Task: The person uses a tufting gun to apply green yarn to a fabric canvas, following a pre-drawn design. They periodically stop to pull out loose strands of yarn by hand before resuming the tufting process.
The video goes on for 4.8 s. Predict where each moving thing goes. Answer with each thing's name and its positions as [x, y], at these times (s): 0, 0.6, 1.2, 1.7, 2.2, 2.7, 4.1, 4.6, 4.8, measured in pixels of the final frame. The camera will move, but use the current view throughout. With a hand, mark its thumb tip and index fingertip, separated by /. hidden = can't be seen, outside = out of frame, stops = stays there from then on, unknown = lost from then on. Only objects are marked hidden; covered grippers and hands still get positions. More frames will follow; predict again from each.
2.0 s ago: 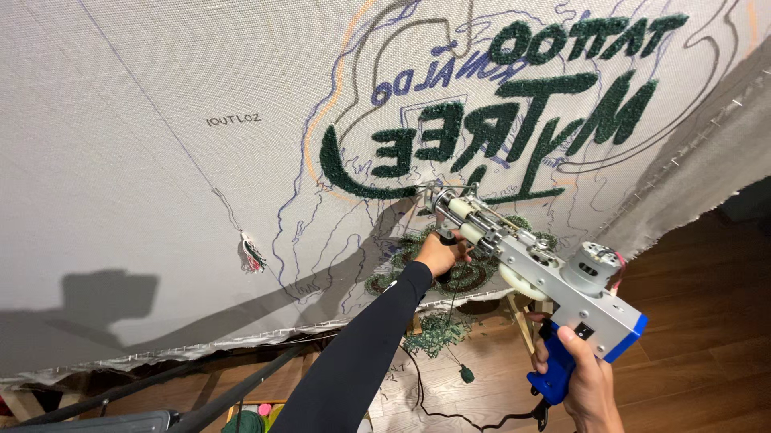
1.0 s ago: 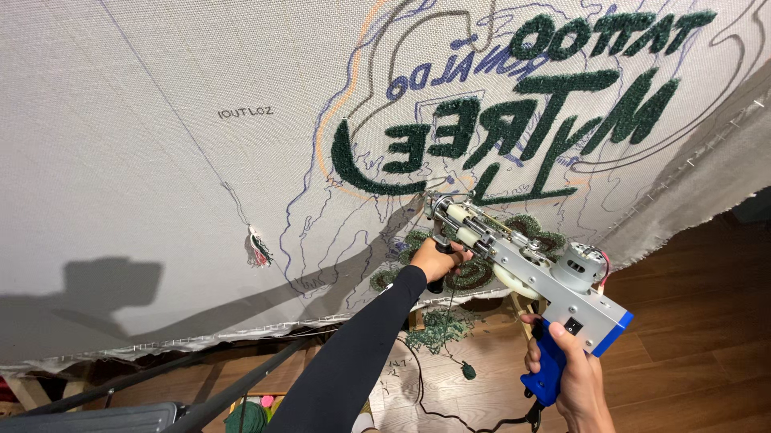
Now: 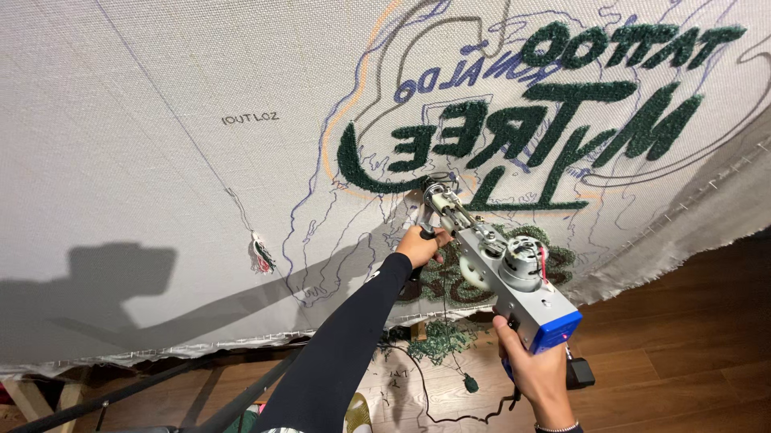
silver and blue tufting gun: [506, 277] [511, 271] [540, 282] [579, 308] [552, 300] [550, 294] [515, 271] stops
left hand: [448, 237]/[447, 235] [446, 226]/[446, 224] [460, 244]/[462, 240] [488, 253]/[483, 260] [471, 264]/[464, 268] [471, 261]/[464, 268] [446, 233]/[447, 232] [447, 226]/[450, 222] [448, 225]/[452, 221]
right hand: [498, 321]/[505, 327] [501, 312]/[505, 319] [544, 331]/[526, 319] [595, 365]/[558, 345] [565, 352]/[540, 340] [563, 345]/[538, 335] [505, 312]/[509, 316] [509, 310]/[513, 316] [511, 310]/[514, 314]

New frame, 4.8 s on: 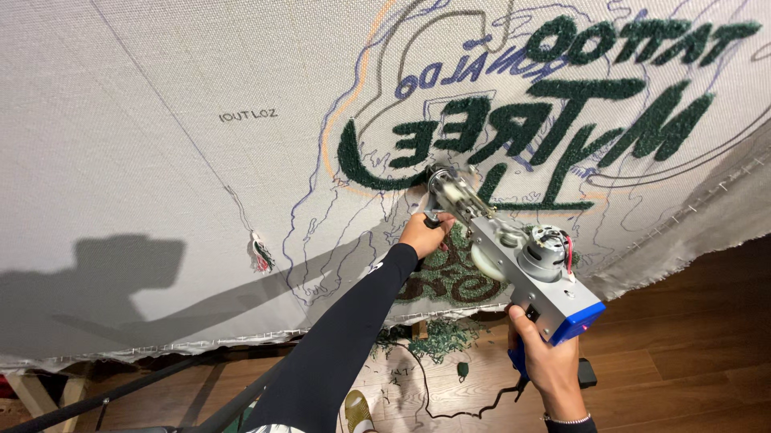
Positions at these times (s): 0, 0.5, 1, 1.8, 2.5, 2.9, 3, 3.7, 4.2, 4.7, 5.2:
silver and blue tufting gun: [524, 267] [544, 276] [583, 299] [553, 286] [527, 275] [520, 275] [526, 280] [577, 317] [586, 316] [597, 321] [580, 313]
left hand: [452, 223]/[455, 219] [464, 234]/[464, 224] [488, 248]/[489, 247] [471, 251]/[473, 251] [458, 238]/[458, 239] [454, 238]/[454, 237] [454, 240]/[453, 230] [427, 218]/[431, 214] [429, 202]/[432, 203] [440, 222]/[440, 218] [493, 269]/[490, 254]
right hand: [514, 309]/[517, 313] [549, 324]/[531, 312] [600, 358]/[574, 338] [566, 336]/[536, 327] [518, 317]/[522, 321] [510, 316]/[511, 315] [516, 320]/[510, 314] [597, 371]/[571, 346] [608, 373]/[570, 352] [619, 382]/[581, 358] [600, 374]/[573, 344]

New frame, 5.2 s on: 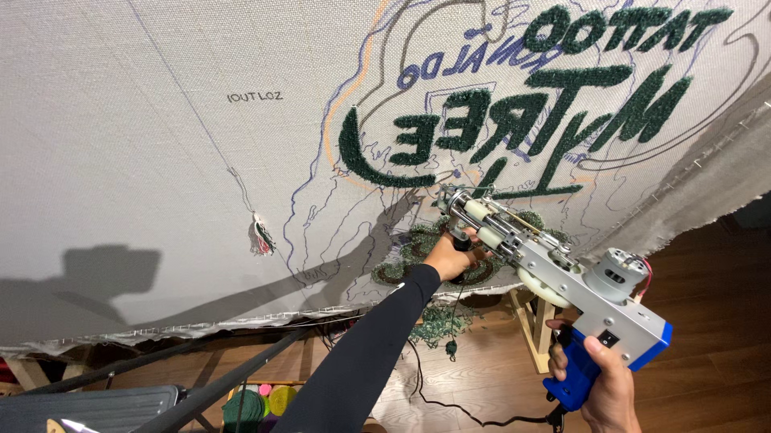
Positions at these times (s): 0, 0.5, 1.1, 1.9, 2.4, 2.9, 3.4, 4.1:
silver and blue tufting gun: [572, 287] [556, 275] [551, 270] [510, 249] [510, 253] [515, 247] [561, 273] [546, 270]
left hand: [488, 251]/[485, 237] [476, 245]/[474, 244] [475, 243]/[474, 239] [448, 213]/[440, 220] [443, 210]/[434, 216] [447, 206]/[442, 208] [476, 233]/[477, 229] [473, 241]/[466, 246]
right hand: [591, 340]/[566, 315] [571, 324]/[555, 304] [563, 313]/[539, 307] [501, 289]/[506, 290] [499, 289]/[501, 294] [505, 286]/[503, 287] [574, 323]/[550, 307] [561, 318]/[534, 308]

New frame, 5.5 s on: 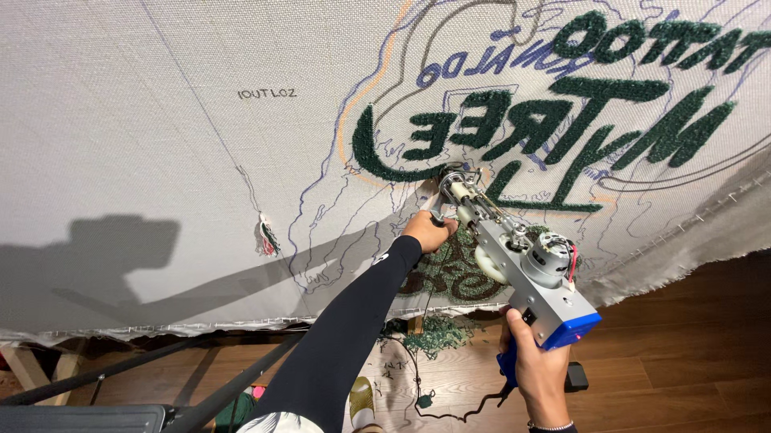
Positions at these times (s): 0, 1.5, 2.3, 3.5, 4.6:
silver and blue tufting gun: [526, 271] [588, 303] [570, 305] [538, 268] [547, 271]
left hand: [455, 226]/[453, 229] [494, 247]/[495, 253] [485, 267]/[480, 269] [469, 231]/[467, 232] [470, 222]/[468, 215]
right hand: [511, 312]/[512, 315] [603, 366]/[579, 340] [581, 360]/[558, 341] [535, 316]/[534, 300] [541, 319]/[534, 306]

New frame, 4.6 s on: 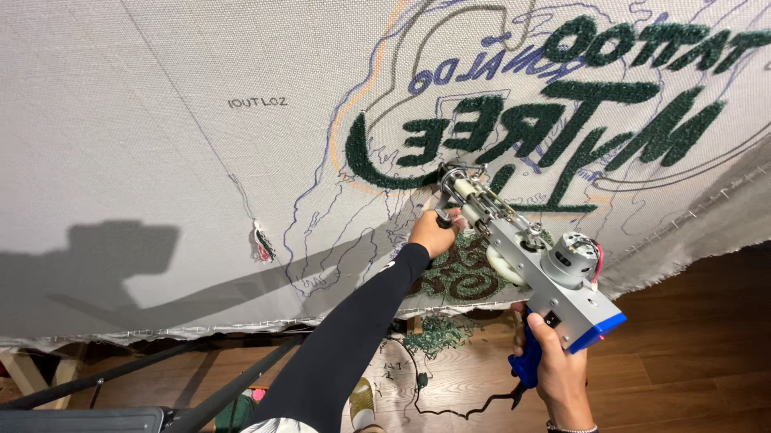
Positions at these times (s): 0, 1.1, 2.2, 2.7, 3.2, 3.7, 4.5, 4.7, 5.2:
silver and blue tufting gun: [540, 268] [592, 313] [562, 293] [556, 283] [530, 268] [529, 268] [558, 280] [581, 290] [573, 299]
left hand: [464, 221]/[462, 215] [496, 261]/[493, 264] [478, 263]/[466, 265] [470, 258]/[461, 260] [453, 230]/[445, 237] [451, 226]/[441, 229] [474, 236]/[473, 220] [489, 247]/[487, 239] [488, 258]/[484, 264]
right hand: [534, 316]/[527, 304] [611, 377]/[571, 353] [574, 346]/[539, 334] [566, 334]/[538, 323] [522, 314]/[523, 309] [520, 314]/[515, 312] [568, 337]/[549, 317] [595, 352]/[566, 329] [590, 360]/[557, 341]

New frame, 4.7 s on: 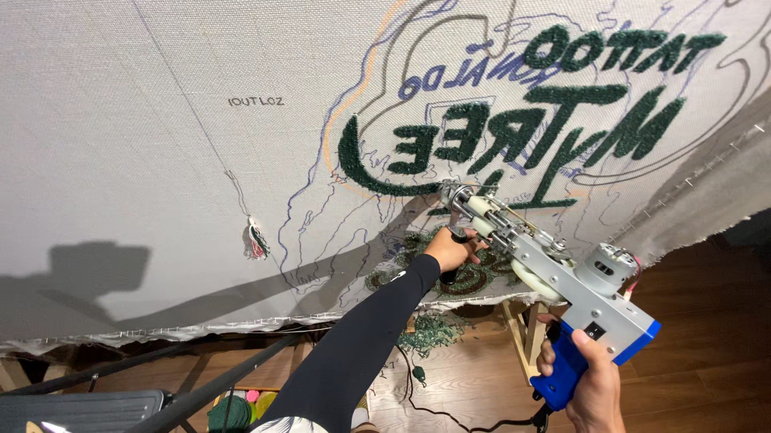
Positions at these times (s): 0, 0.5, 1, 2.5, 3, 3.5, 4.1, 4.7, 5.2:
silver and blue tufting gun: [565, 279] [558, 288] [553, 281] [527, 259] [532, 262] [569, 288] [577, 296] [559, 288] [557, 284]
left hand: [479, 243]/[477, 236] [479, 253]/[475, 259] [471, 252]/[463, 258] [450, 224]/[453, 217] [459, 223]/[456, 216] [479, 240]/[469, 230] [485, 254]/[486, 252] [476, 260]/[464, 261] [477, 257]/[464, 259]
right hand: [579, 332]/[552, 315] [574, 341]/[544, 326] [567, 328]/[530, 319] [519, 301]/[510, 300] [529, 307]/[515, 301] [588, 344]/[559, 320] [598, 355]/[555, 337] [576, 338]/[540, 326] [572, 330]/[537, 321]

